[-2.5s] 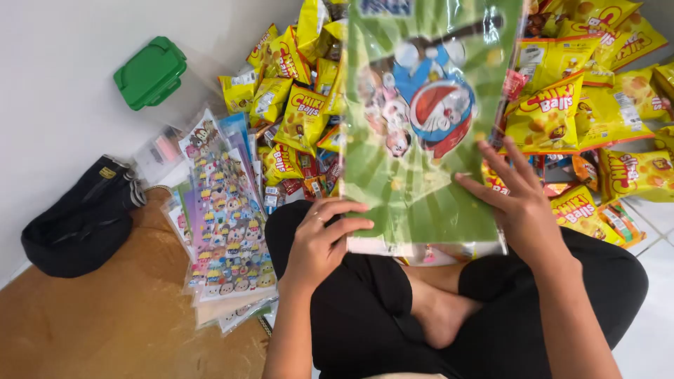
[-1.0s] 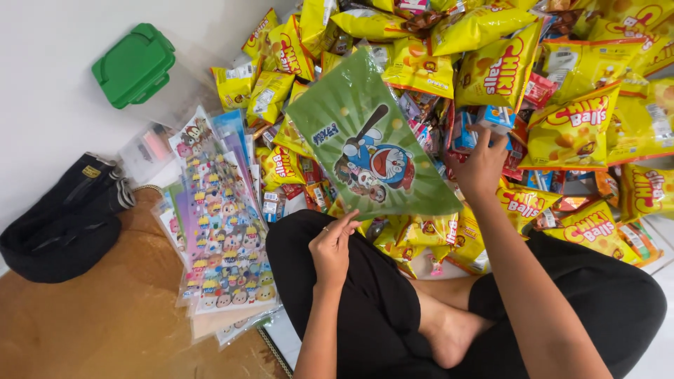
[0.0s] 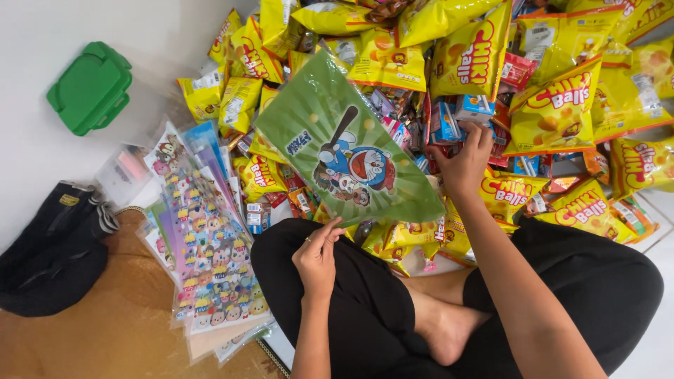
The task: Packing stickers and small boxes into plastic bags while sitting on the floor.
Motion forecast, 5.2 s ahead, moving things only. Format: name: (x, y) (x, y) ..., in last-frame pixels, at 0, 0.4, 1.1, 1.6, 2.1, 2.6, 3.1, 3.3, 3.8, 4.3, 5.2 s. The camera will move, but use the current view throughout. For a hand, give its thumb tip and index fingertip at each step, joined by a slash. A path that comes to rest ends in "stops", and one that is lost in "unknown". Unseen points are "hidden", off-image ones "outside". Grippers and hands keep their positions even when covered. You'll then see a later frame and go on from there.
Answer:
blue and pink milk carton: (445, 123) (446, 124) (458, 130) (469, 239) (480, 289) (483, 315) (493, 341) (480, 337) (473, 344) (480, 357) outside
right hand: (430, 150)/(463, 127) (431, 150)/(462, 126) (450, 141)/(473, 128) (459, 257)/(503, 229) (471, 316)/(522, 279) (466, 353)/(528, 307) (477, 359)/outside (482, 338)/(535, 353) (486, 345)/(542, 323) (481, 367)/(573, 353) outside

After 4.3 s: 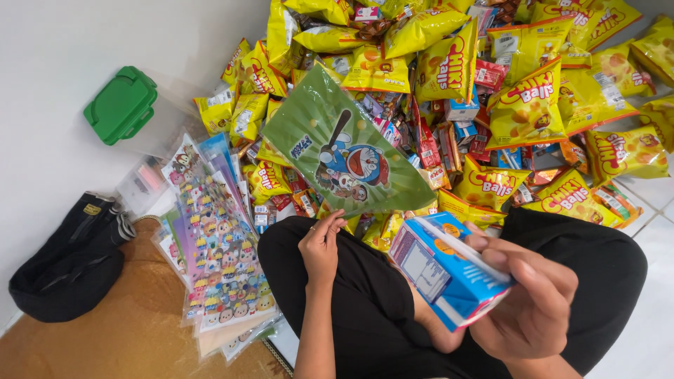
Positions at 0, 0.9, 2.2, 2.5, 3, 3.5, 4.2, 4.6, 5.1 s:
blue and pink milk carton: (450, 270) (455, 286) (447, 270) (455, 261) (531, 198) (422, 224) (389, 211) (390, 207) (385, 208)
right hand: (458, 295)/(526, 262) (501, 338)/(543, 339) (487, 313)/(532, 257) (482, 283)/(504, 240) (549, 206)/(533, 181) (430, 242)/(434, 211) (394, 223)/(389, 195) (405, 215)/(387, 197) (395, 218)/(379, 197)

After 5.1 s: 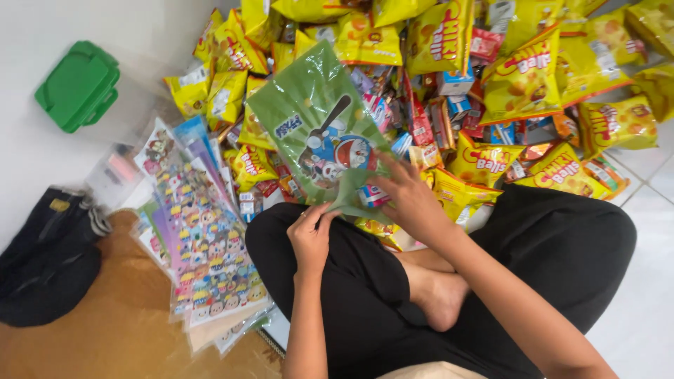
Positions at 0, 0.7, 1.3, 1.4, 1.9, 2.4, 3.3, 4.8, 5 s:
green Doraemon plastic bag: (321, 128) (328, 155) (346, 134) (354, 139) (360, 149) (307, 183) (305, 217) (325, 215) (334, 221)
blue and pink milk carton: (376, 194) (369, 178) hidden hidden hidden hidden hidden hidden hidden
small orange snack packet: (425, 157) hidden hidden hidden hidden (417, 159) (268, 227) hidden hidden
left hand: (335, 208)/(336, 202) (308, 187)/(309, 182) (224, 150)/(225, 137) (213, 149)/(220, 136) (238, 140)/(241, 134) (214, 165)/(224, 164) (235, 206)/(244, 200) (257, 207)/(266, 199) (266, 211)/(276, 204)
right hand: (386, 204)/(369, 183) (398, 165)/(366, 140) (502, 126)/(408, 56) (530, 128)/(432, 57) (485, 68)/(450, 1) (420, 173)/(412, 149) (296, 198)/(286, 217) (467, 163)/(467, 150) (449, 141)/(460, 125)

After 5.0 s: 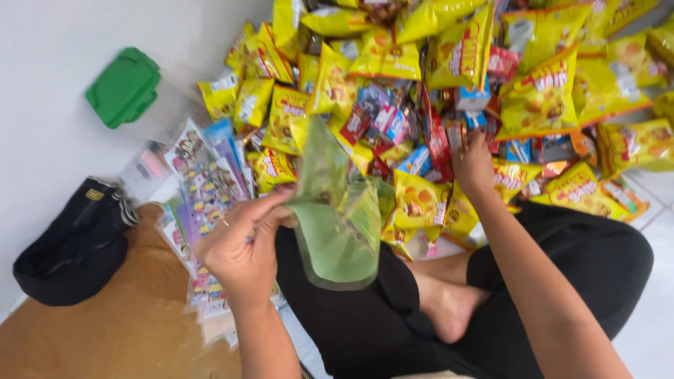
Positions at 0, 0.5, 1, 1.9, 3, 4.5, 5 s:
green Doraemon plastic bag: (337, 211) (342, 203) (335, 192) (352, 182) (353, 191) (357, 191) (369, 198)
brown and orange wafer bar: (457, 142) (465, 101) (263, 228) hidden hidden hidden hidden
left hand: (278, 198)/(286, 192) (284, 195)/(300, 187) (271, 194)/(287, 187) (295, 187)/(305, 189) (290, 204)/(291, 197) (288, 208)/(297, 204) (301, 210)/(306, 207)
right hand: (459, 151)/(470, 137) (483, 111)/(511, 87) (357, 182)/(346, 160) (462, 101)/(465, 101) (417, 67)/(401, 63) (472, 165)/(476, 163) (411, 248)/(414, 238)

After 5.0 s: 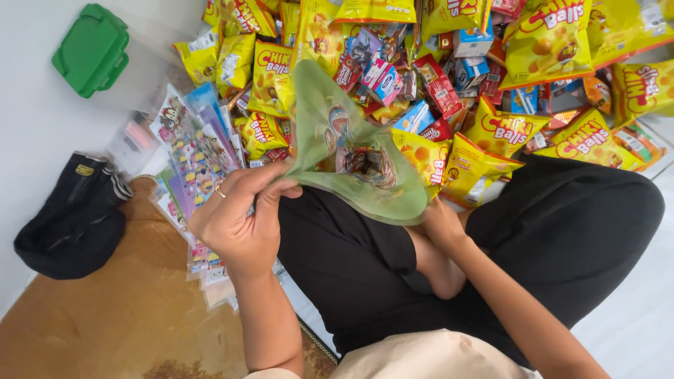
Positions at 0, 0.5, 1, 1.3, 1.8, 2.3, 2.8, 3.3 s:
green Doraemon plastic bag: (353, 153) (354, 153) (354, 162) (351, 159) (385, 179) (371, 186) (356, 173) (406, 164)
yellow Chiki Balls snack bag: (474, 174) (474, 174) (474, 174) (477, 170) (589, 77) (532, 142) (390, 168) (383, 155)
left hand: (277, 169)/(283, 165) (276, 180)/(287, 175) (277, 186)/(286, 182) (276, 186)/(286, 183) (285, 183)/(293, 178) (279, 176)/(301, 167) (294, 173)/(317, 161) (282, 151)/(306, 147)
right hand: (410, 209)/(414, 199) (452, 234)/(439, 229) (462, 90)/(438, 71) (464, 170)/(479, 140) (592, 102)/(574, 76) (563, 195)/(597, 84) (373, 214)/(362, 118) (444, 174)/(460, 89)

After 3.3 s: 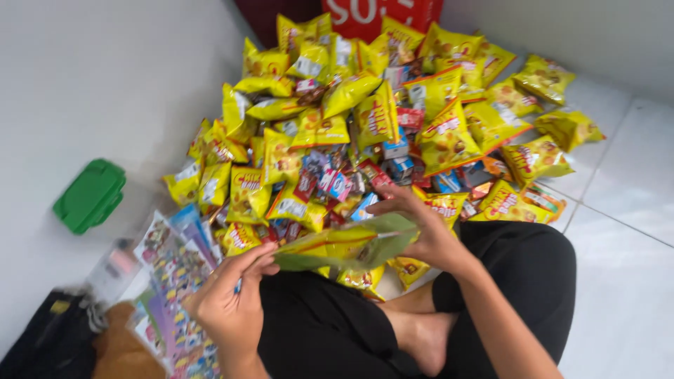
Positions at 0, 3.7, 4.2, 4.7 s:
clear cartoon-patterned plastic bag: (179, 282) (191, 299) (293, 163) (339, 183)
left hand: (252, 252)/(269, 247) (225, 242)/(206, 254) (342, 203)/(353, 203) (337, 233)/(358, 232)

